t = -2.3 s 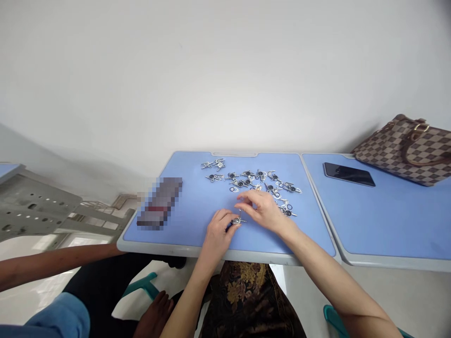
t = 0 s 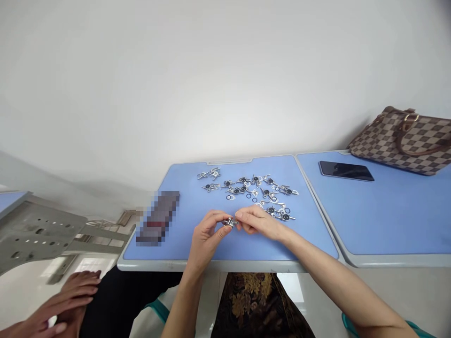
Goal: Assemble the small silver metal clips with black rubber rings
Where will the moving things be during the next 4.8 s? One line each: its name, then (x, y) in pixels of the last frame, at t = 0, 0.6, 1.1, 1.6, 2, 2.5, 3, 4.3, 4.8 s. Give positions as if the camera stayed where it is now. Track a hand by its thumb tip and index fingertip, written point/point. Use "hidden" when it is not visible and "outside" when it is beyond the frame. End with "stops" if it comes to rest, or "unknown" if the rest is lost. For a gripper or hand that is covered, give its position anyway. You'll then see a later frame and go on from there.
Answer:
silver metal clip with black wheel: (230, 223) (231, 217) (233, 213) (232, 214) (232, 214) (230, 212) (231, 212) (236, 220) (236, 220)
left hand: (231, 225)/(232, 219) (233, 221)/(233, 213) (228, 211)/(232, 210) (230, 212)/(230, 210) (229, 212)/(229, 209) (229, 213)/(228, 210) (233, 217)/(232, 207) (238, 223)/(239, 215) (238, 223)/(242, 217)
right hand: (234, 214)/(240, 232) (238, 218)/(245, 227) (237, 217)/(240, 224) (236, 218)/(239, 224) (233, 219)/(239, 223) (233, 217)/(239, 221) (235, 206)/(240, 218) (236, 215)/(246, 222) (248, 197)/(256, 208)

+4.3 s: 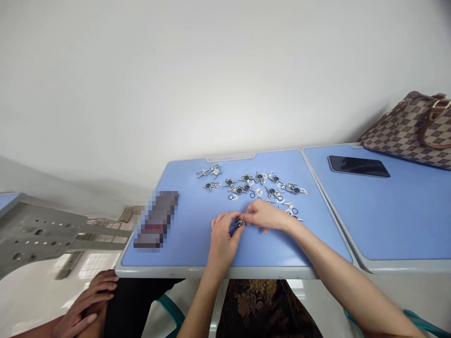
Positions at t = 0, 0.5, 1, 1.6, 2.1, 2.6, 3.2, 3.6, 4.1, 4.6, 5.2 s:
right hand: (239, 218)/(250, 225) (252, 199)/(261, 210) (245, 207)/(241, 214) (241, 216)/(234, 221) (241, 219)/(228, 217) (240, 218)/(226, 215) (249, 207)/(239, 205) (248, 209)/(239, 209) (240, 209)/(239, 203) (242, 207)/(233, 203) (239, 206)/(238, 203)

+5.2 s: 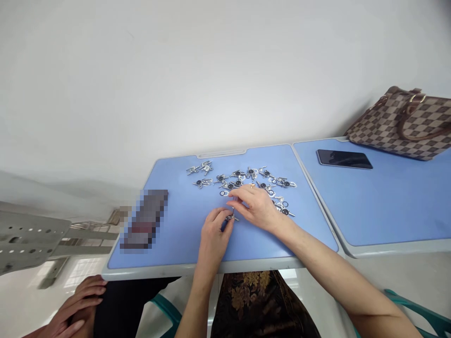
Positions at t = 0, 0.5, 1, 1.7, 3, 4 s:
right hand: (229, 202)/(228, 198) (234, 200)/(222, 197) (226, 206)/(217, 200) (226, 203)/(219, 201) (222, 206)/(221, 204) (210, 198)/(217, 194)

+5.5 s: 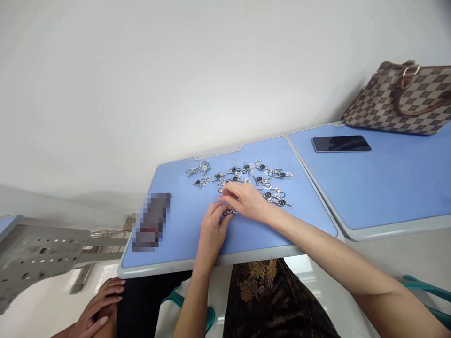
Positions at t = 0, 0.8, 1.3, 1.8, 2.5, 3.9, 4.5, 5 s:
silver metal clip with black wheel: (228, 212) (227, 213) (228, 212) (226, 211) (223, 203) (226, 200) stops
thin metal hex key: hidden (230, 206) (230, 205) (236, 213) (246, 227) hidden hidden hidden
left hand: (229, 213)/(232, 209) (229, 213)/(232, 211) (229, 213)/(231, 210) (228, 213)/(230, 209) (225, 206)/(226, 203) (222, 202)/(226, 195) (223, 201)/(224, 201) (223, 200)/(223, 199)
right hand: (222, 198)/(225, 200) (227, 198)/(223, 199) (228, 199)/(230, 200) (218, 203)/(221, 202) (226, 207)/(236, 213) (232, 206)/(227, 204) (232, 202)/(227, 200) (231, 199)/(231, 202)

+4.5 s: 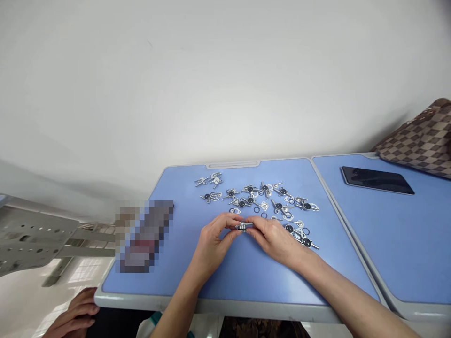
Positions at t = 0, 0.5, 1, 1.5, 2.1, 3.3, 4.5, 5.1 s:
left hand: (239, 229)/(241, 228) (239, 227)/(240, 227) (240, 229)/(246, 221) (241, 228)/(243, 223) (243, 231)/(240, 223) (241, 233)/(245, 227) (243, 227)/(244, 220) (240, 225)/(243, 215)

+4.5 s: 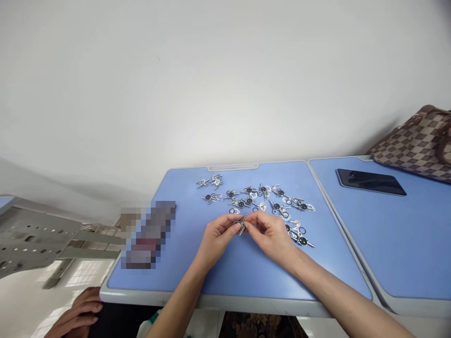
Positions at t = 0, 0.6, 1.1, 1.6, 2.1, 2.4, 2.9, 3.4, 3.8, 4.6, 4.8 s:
silver metal clip with black wheel: (241, 225) (239, 220) (239, 217) (234, 218) (238, 221) (238, 224) stops
thin metal hex key: hidden (264, 252) (263, 245) hidden hidden hidden (275, 249) stops
left hand: (242, 225)/(244, 219) (240, 224)/(242, 215) (239, 221)/(244, 212) (234, 215)/(233, 208) (238, 220)/(237, 214) (241, 222)/(236, 219) (243, 224)/(238, 221) stops
right hand: (247, 223)/(245, 227) (248, 222)/(244, 224) (251, 220)/(244, 215) (250, 246)/(249, 239) (249, 218)/(246, 220) (242, 218)/(242, 216) (240, 222)/(245, 220) (239, 222)/(244, 221) (241, 223)/(244, 220) stops

